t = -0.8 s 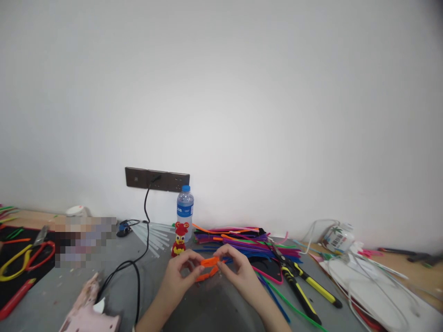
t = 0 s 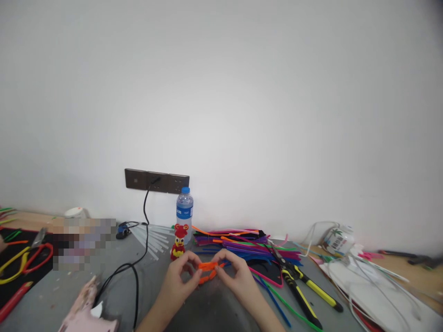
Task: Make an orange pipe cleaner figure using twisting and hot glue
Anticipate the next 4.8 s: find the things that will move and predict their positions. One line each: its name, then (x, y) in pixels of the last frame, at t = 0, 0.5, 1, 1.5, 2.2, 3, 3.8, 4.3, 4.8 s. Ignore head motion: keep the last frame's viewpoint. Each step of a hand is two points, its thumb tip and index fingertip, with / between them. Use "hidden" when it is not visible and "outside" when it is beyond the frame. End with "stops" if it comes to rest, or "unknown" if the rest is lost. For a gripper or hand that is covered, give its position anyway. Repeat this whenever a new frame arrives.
orange pipe cleaner bundle: (207, 267) (205, 268) (206, 266) (204, 266) (206, 264) (199, 259) (197, 257) (188, 247) (186, 245)
pink hot glue gun: (84, 314) (84, 314) (84, 314) (84, 314) (84, 314) (84, 314) (65, 325) (207, 250) (222, 257)
left hand: (199, 269)/(201, 269) (197, 273)/(199, 271) (196, 271)/(198, 271) (195, 273)/(197, 272) (206, 275)/(205, 267) (199, 261)/(198, 265) (197, 259)/(195, 264) (189, 249)/(190, 246) (186, 249)/(185, 248)
right hand: (217, 266)/(215, 267) (216, 270)/(212, 269) (210, 272)/(207, 266) (209, 268)/(207, 260) (212, 266)/(212, 266) (221, 250)/(218, 252) outside/(96, 307) (207, 264)/(201, 278) (219, 265)/(205, 263)

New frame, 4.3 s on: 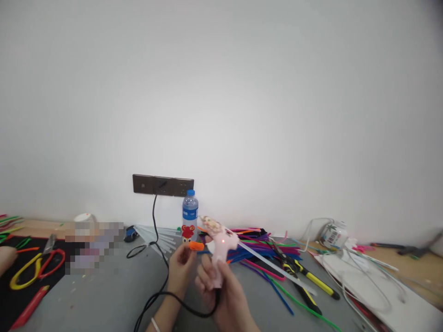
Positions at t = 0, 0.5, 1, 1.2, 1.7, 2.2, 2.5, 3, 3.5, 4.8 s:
pink hot glue gun: (221, 243) (230, 253) (229, 253) (228, 253) (225, 255) (225, 256) (225, 255) (226, 254) (227, 254) (213, 252)
right hand: (219, 258)/(214, 271) (227, 260)/(214, 260) (226, 262)/(215, 265) (226, 263)/(215, 268) (223, 267)/(212, 274) (222, 266)/(212, 275) (223, 265)/(215, 275) (223, 264)/(215, 275) (224, 263)/(216, 275) (217, 259)/(209, 285)

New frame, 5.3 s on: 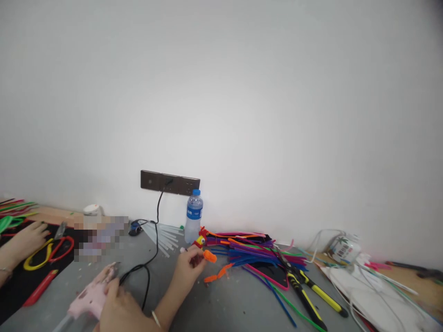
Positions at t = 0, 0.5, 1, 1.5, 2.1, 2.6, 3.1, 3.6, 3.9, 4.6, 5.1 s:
orange pipe cleaner bundle: (210, 256) (203, 248) (200, 246) (204, 249) (205, 252) (207, 253) (207, 254) (208, 255) (209, 257) stops
short orange pipe cleaner piece: (210, 279) (210, 279) (211, 277) (221, 250) (223, 248) (230, 245) (229, 247) (227, 248) (227, 252) (223, 255) (223, 251)
left hand: (206, 259)/(208, 262) (203, 249)/(201, 253) (200, 249)/(198, 251) (203, 250)/(203, 254) (205, 253)/(205, 255) (206, 254)/(207, 257) (205, 255)/(206, 258) (208, 256)/(207, 259) (210, 258)/(208, 261) (211, 259)/(207, 262) (211, 262)/(209, 264)
right hand: outside/(106, 293) (180, 275)/(176, 279) (208, 278)/(210, 278) (222, 249)/(226, 258) (225, 249)/(226, 243) (228, 247)/(224, 243) (227, 248)/(223, 250) (229, 247)/(225, 236) (227, 255)/(230, 254) (226, 257)/(228, 257) (226, 254)/(228, 260)

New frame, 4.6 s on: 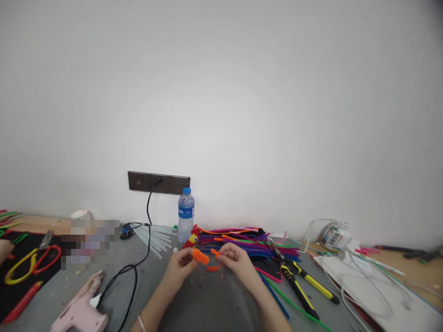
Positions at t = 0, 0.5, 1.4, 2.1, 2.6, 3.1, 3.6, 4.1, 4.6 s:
short orange pipe cleaner piece: (215, 253) (215, 249) (207, 252) (207, 254) (206, 256) (205, 257) hidden hidden hidden
right hand: (217, 256)/(220, 255) (217, 252)/(219, 258) (210, 256)/(211, 262) (212, 257)/(212, 261) (214, 258)/(213, 263) (211, 259)/(212, 264) (212, 261)/(210, 265) (213, 262)/(212, 268) (210, 263)/(210, 270)

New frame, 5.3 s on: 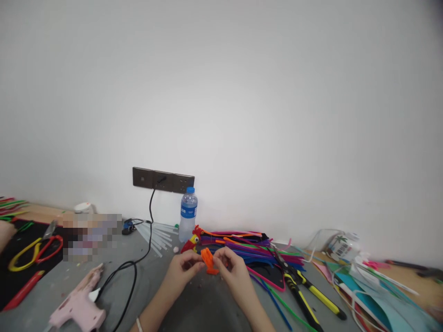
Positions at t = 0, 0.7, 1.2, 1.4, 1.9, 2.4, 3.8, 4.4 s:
orange pipe cleaner bundle: (207, 260) (206, 260) (205, 258) (205, 259) (203, 260) (206, 261) (206, 275) (206, 279)
left hand: (205, 263)/(206, 265) (205, 265)/(206, 265) (202, 262)/(201, 266) (202, 262)/(201, 268) (201, 262)/(201, 268) (202, 264)/(202, 268) (202, 270)/(206, 264) (195, 250)/(193, 272)
right hand: (214, 256)/(215, 263) (216, 258)/(215, 264) (214, 261)/(213, 266) (213, 262)/(211, 266) (211, 263)/(210, 268) (212, 260)/(213, 266) (209, 272)/(214, 279) (210, 277)/(213, 281)

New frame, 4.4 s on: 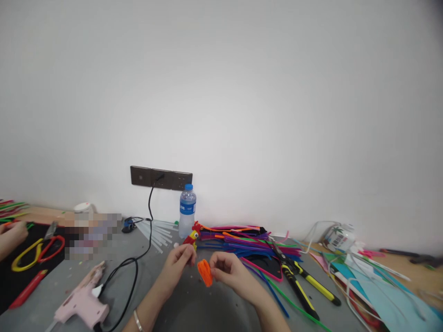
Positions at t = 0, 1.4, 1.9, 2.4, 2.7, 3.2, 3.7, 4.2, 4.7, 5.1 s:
orange pipe cleaner bundle: (205, 272) (206, 274) (201, 258) (200, 259) (203, 258) (203, 258) (204, 256) (203, 258) (201, 256) (202, 253)
left hand: (194, 245)/(193, 266) (201, 271)/(208, 264) (196, 258)/(197, 252) (195, 258)/(196, 252) (195, 258)/(197, 253) (198, 260)/(198, 253) (200, 262)/(199, 254) (199, 261)/(198, 259) (198, 256)/(195, 254) (199, 254)/(196, 252)
right hand: (208, 270)/(213, 274) (208, 270)/(214, 274) (206, 266)/(206, 254) (202, 268)/(206, 260) (203, 264)/(208, 260) (205, 261)/(207, 259) (209, 259)/(208, 257) (209, 261)/(208, 261) (206, 263)/(206, 253) (209, 257)/(208, 254)

